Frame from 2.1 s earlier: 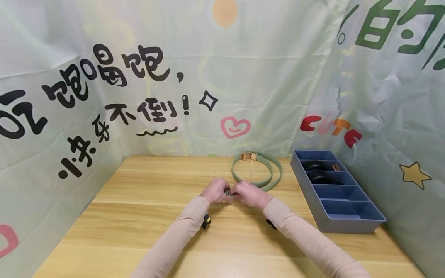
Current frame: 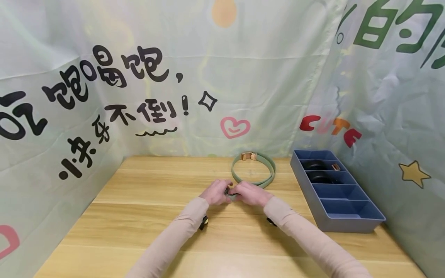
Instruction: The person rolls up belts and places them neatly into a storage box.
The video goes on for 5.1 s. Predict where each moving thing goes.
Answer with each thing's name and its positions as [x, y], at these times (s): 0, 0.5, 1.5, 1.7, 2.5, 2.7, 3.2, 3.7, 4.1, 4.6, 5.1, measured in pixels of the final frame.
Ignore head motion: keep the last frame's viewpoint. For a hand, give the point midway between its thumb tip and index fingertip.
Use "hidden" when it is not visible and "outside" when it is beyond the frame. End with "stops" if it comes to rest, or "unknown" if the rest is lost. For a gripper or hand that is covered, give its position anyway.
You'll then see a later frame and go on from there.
green belt with gold buckle: [252, 175] [252, 175] [250, 175] [249, 175] [247, 175] [246, 175] [245, 176] [243, 176] stops

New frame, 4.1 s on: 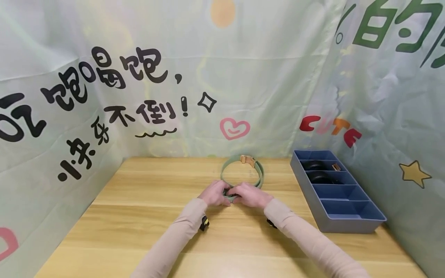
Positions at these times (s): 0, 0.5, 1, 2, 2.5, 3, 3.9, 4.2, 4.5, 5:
green belt with gold buckle: [241, 177] [240, 177] [239, 177] [245, 185] [247, 185] [248, 185] [254, 180] stops
left hand: [236, 200] [236, 201] [235, 200] [232, 201] [219, 196] [218, 196] [225, 203] stops
right hand: [233, 201] [232, 200] [232, 201] [261, 178] [274, 181] [251, 190] [222, 205] stops

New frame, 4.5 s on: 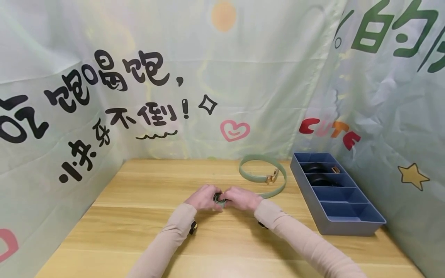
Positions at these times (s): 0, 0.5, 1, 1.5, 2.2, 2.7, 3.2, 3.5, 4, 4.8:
green belt with gold buckle: [255, 182] [256, 182] [254, 182] [253, 182] [252, 181] [251, 181] [250, 181] [249, 181] [248, 180] [246, 180]

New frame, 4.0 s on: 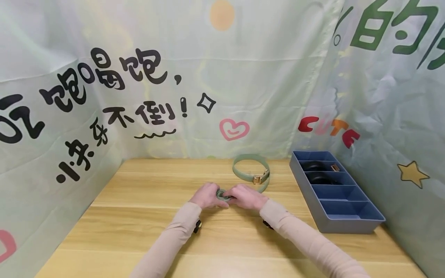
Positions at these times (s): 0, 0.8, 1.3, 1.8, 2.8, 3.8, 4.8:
left hand: [227, 204] [229, 200] [229, 195] [228, 201] [229, 205] [231, 197] [229, 201]

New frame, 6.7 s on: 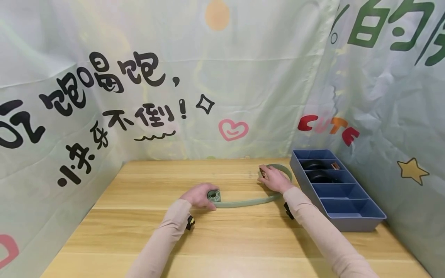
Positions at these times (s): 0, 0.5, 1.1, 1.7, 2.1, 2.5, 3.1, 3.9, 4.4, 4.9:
right hand: [263, 173] [245, 185] [221, 203] [222, 202] [223, 202] [223, 203] [223, 204] [224, 203] stops

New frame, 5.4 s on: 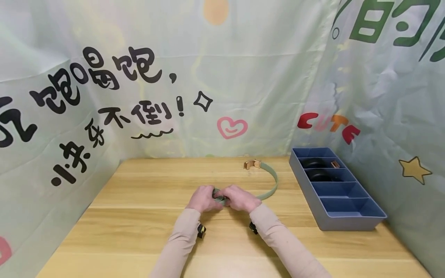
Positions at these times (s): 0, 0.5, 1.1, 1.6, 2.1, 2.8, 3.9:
green belt with gold buckle: [238, 189] [235, 188] [234, 189] [234, 189] [233, 189] [231, 189] [229, 189]

